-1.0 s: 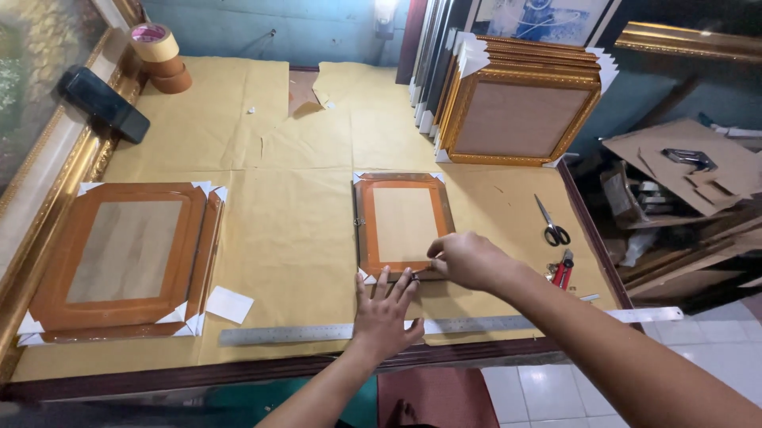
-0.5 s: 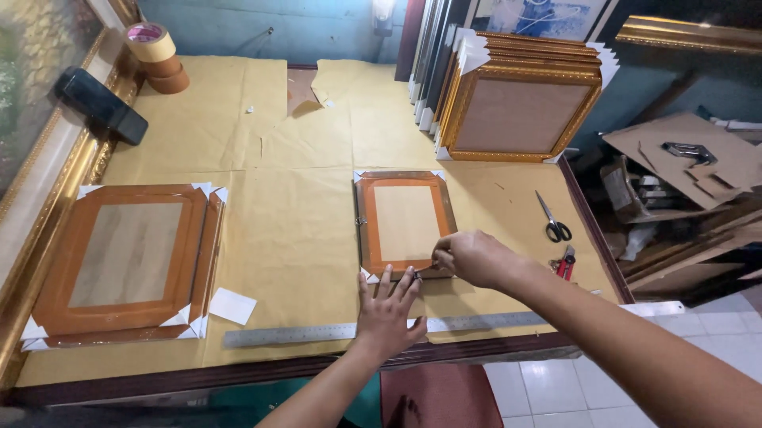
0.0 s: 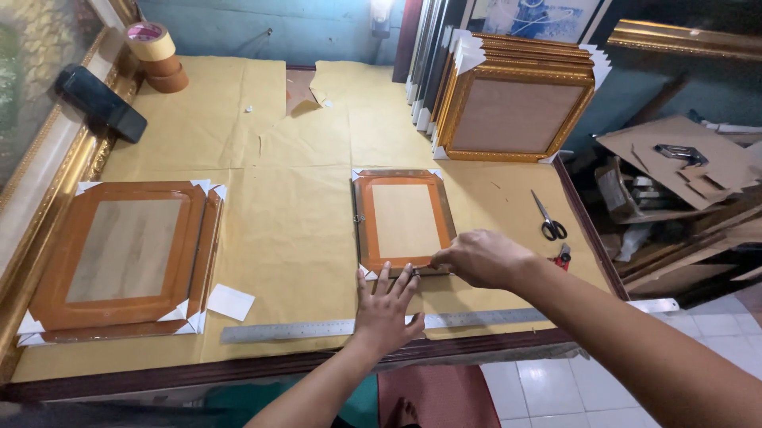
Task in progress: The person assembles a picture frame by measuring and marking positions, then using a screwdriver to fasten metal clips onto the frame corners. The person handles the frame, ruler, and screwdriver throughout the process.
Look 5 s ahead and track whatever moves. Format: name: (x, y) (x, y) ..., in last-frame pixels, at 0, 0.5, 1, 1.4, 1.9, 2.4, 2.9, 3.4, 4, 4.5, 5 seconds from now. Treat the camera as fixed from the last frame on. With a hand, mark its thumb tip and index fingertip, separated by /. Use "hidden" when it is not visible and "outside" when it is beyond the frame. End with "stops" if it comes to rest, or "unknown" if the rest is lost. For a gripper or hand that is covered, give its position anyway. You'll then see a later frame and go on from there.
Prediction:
small screwdriver: (436, 264) (443, 259) (431, 261) (428, 264) (433, 268) (431, 265) (425, 263) (432, 269) (433, 263) (421, 264) (422, 269)
right hand: (452, 268)/(443, 267) (461, 265)/(437, 246) (433, 251)/(431, 249) (428, 256)/(420, 258) (444, 273)/(435, 278) (456, 266)/(434, 270) (422, 257)/(424, 260) (452, 273)/(426, 258) (433, 269)/(433, 245) (426, 264)/(418, 264) (433, 270)/(430, 283)

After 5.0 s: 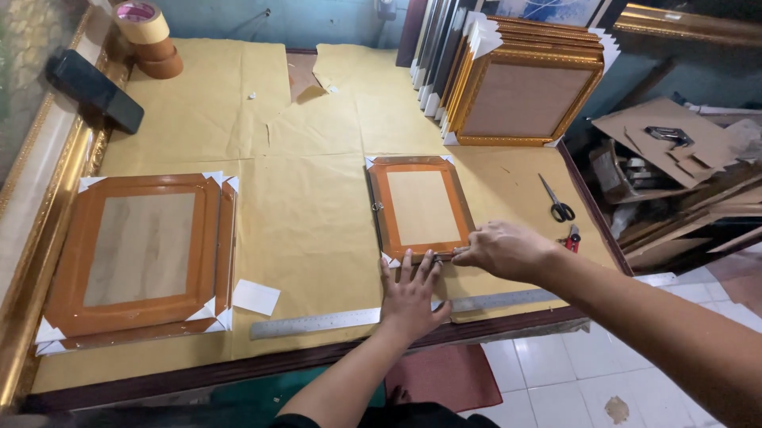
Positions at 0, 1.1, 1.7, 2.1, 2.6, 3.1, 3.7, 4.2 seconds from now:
right hand: (470, 255)/(465, 267) (459, 249)/(453, 249) (468, 245)/(462, 243) (477, 258)/(463, 266) (483, 259)/(465, 252) (455, 244)/(470, 228) (450, 237)/(446, 223) (458, 251)/(448, 254)

